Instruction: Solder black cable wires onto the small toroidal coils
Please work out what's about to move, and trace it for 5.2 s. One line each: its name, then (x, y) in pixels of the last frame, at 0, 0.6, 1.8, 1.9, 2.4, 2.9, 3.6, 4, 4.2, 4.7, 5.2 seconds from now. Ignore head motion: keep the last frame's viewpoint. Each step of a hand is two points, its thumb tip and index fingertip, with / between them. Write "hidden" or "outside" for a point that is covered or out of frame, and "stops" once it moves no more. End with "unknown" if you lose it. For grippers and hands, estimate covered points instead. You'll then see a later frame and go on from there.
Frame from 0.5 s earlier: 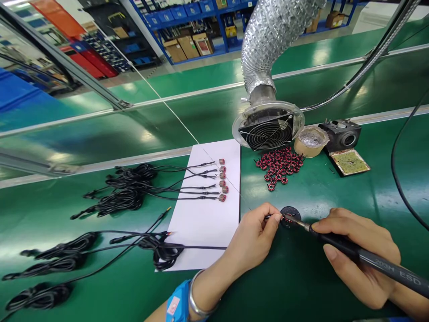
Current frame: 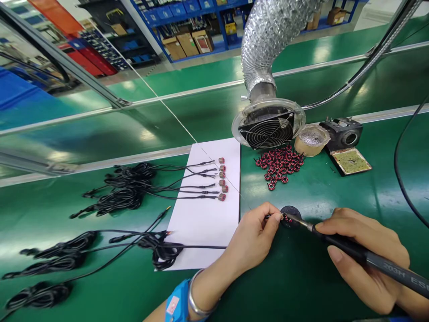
soldering iron: (359, 253) (362, 251) (308, 240) (308, 245) (374, 267) (366, 264) (367, 279) (371, 279) (372, 278) (361, 287) (367, 292)
left hand: (279, 213)/(279, 224) (280, 213)/(279, 225) (285, 220)/(280, 237) (288, 221)/(280, 238) (281, 222)/(280, 233) (279, 221)/(277, 235) (281, 222)/(279, 237) (281, 221)/(278, 236) (281, 219)/(281, 234) stops
right hand: (334, 244)/(318, 233) (336, 241)/(321, 226) (294, 227)/(278, 221) (295, 229)/(276, 224) (345, 254)/(324, 235) (339, 258)/(322, 246) (344, 268)/(323, 256) (348, 265)/(326, 255) (348, 268)/(327, 255) (337, 268)/(316, 259) (341, 272)/(320, 263)

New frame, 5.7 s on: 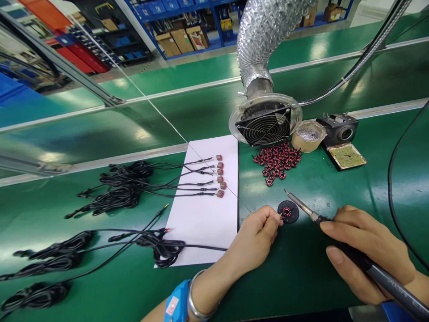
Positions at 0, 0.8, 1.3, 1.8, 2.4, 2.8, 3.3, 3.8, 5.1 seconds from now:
soldering iron: (359, 259) (307, 213) (313, 234) (313, 228) (314, 236) (364, 232) (368, 229) (368, 232) (372, 238)
bundled black cable: (165, 250) (164, 250) (165, 250) (169, 251) (175, 254) (178, 253) (183, 252) stops
left hand: (282, 213)/(280, 227) (278, 210)/(281, 228) (282, 212)/(279, 235) (283, 211)/(281, 230) (293, 215)/(286, 228) (287, 209)/(283, 218) (289, 207)/(285, 217) (289, 205)/(283, 218) (280, 208)/(281, 217)
right hand: (337, 242)/(320, 231) (290, 208)/(280, 208) (290, 219)/(278, 221) (295, 217)/(283, 216) (296, 223)/(283, 225) (331, 219)/(319, 202) (341, 221)/(330, 215) (339, 224)/(327, 218) (343, 228)/(331, 218)

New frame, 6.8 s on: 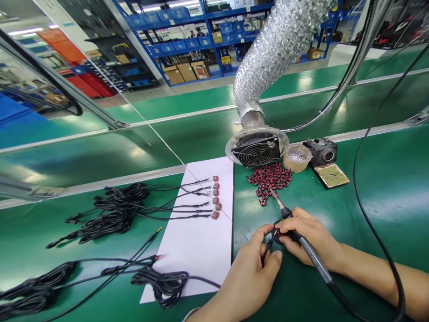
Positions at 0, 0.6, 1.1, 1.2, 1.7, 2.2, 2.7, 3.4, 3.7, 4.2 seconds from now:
soldering iron: (302, 240) (315, 229) (315, 239) (314, 242) (314, 238) (315, 237) (314, 241) (322, 239) (323, 246) (321, 240)
small red toroidal coil: (277, 232) hidden hidden hidden hidden (306, 244) (305, 247) (307, 239) (307, 244) (302, 247)
thin silver solder wire: (230, 219) (226, 200) (232, 204) (232, 203) (231, 206) (231, 207) (232, 207) (232, 203) (232, 197) (232, 204)
left hand: (280, 251)/(277, 232) (282, 250)/(286, 252) (284, 253)/(287, 256) (284, 254)/(289, 257) (284, 252)/(288, 258) (286, 253)/(289, 258) (284, 254)/(288, 256) stops
right hand: (286, 235)/(282, 234) (294, 242)/(294, 232) (297, 246)/(289, 239) (298, 247)/(287, 240) (302, 254)/(291, 243) (300, 251)/(286, 236) (303, 259)/(286, 243) (297, 249)/(289, 228) (297, 257)/(292, 242) (305, 255)/(289, 232)

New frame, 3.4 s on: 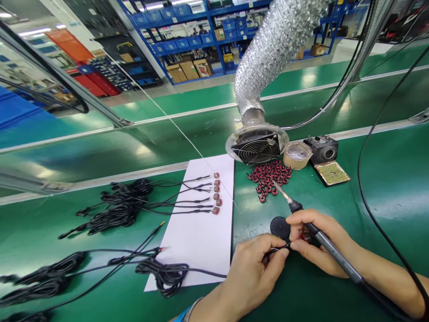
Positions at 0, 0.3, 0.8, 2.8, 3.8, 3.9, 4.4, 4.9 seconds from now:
soldering iron: (318, 234) (319, 240) (318, 235) hidden (222, 218) (223, 219) (248, 226) (313, 193)
bundled black cable: (167, 276) (166, 276) (166, 275) (131, 261) (112, 218) stops
bundled black cable: hidden hidden hidden outside outside outside outside (114, 321)
small red toroidal coil: (304, 233) (304, 239) (299, 242) hidden hidden hidden (215, 213) (215, 213)
thin silver solder wire: (232, 199) (232, 193) (232, 199) hidden (116, 220) (110, 224) (191, 245) (234, 208)
left hand: (282, 250)/(286, 248) (282, 250)/(289, 247) (281, 248)/(286, 248) (83, 290)/(100, 271) (123, 265)/(129, 271) (103, 280)/(112, 285) outside (259, 285)/(259, 289)
right hand: (294, 243)/(286, 223) (293, 251)/(289, 237) (302, 250)/(286, 226) unknown

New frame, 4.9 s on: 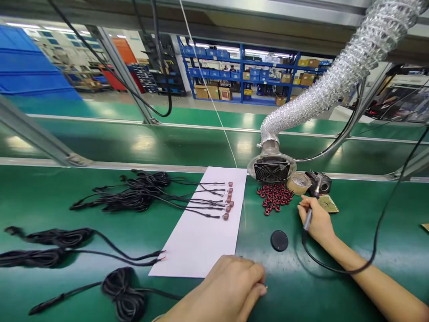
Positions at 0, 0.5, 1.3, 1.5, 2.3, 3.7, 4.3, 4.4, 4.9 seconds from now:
soldering iron: (308, 217) (297, 209) (308, 241) (292, 246) (293, 245) (301, 256) (302, 243) stops
bundled black cable: (125, 293) (125, 282) (113, 290) stops
small red toroidal coil: hidden hidden (291, 230) (277, 237) (278, 236) (280, 241) stops
thin silver solder wire: (244, 215) (248, 198) (243, 200) (243, 204) (238, 216) (242, 216) (244, 211) (244, 211) (248, 211)
left hand: (258, 287)/(257, 291) (272, 250)/(272, 254) (269, 253)/(273, 251) (269, 256)/(276, 246) (267, 260)/(274, 241) (277, 246)/(274, 258) (276, 238)/(273, 252) (274, 239)/(274, 250) (282, 238)/(271, 245)
right hand: (301, 207)/(301, 204) (294, 204)/(293, 197) (292, 230)/(293, 224) (283, 245)/(280, 247) (284, 243)/(278, 236) (292, 250)/(284, 248) (290, 238)/(287, 234) stops

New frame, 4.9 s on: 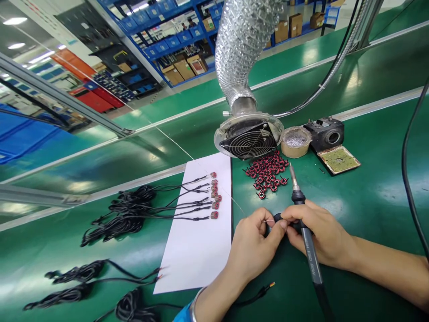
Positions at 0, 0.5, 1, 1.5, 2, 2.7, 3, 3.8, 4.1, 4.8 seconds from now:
soldering iron: (306, 231) (306, 232) (306, 230) (311, 230) (313, 236) (304, 248) (297, 238) (298, 219) (297, 227) (302, 237)
bundled black cable: (134, 307) (134, 307) (134, 307) (134, 307) (139, 314) (155, 310) (151, 313) (161, 307) (160, 311) (157, 316)
thin silver solder wire: (236, 203) (231, 208) (232, 208) (231, 209) (220, 237) (223, 228) (224, 234) (230, 216) (230, 205) (227, 203)
left hand: (284, 222)/(273, 233) (270, 225)/(269, 232) (272, 234)/(274, 232) (274, 262)/(273, 257) (251, 306)/(260, 306) (258, 247)/(267, 245) (254, 247)/(262, 261) (265, 236)/(268, 257) (269, 246)/(272, 250) (263, 231)/(269, 236)
right hand: (292, 223)/(284, 225) (292, 225)/(282, 223) (294, 223)/(283, 222) (299, 224)/(288, 221) (296, 229)/(284, 226) (280, 245)/(273, 239) (267, 241)/(266, 232) (274, 235)/(271, 214) (278, 241)/(266, 224) (277, 237)/(278, 233)

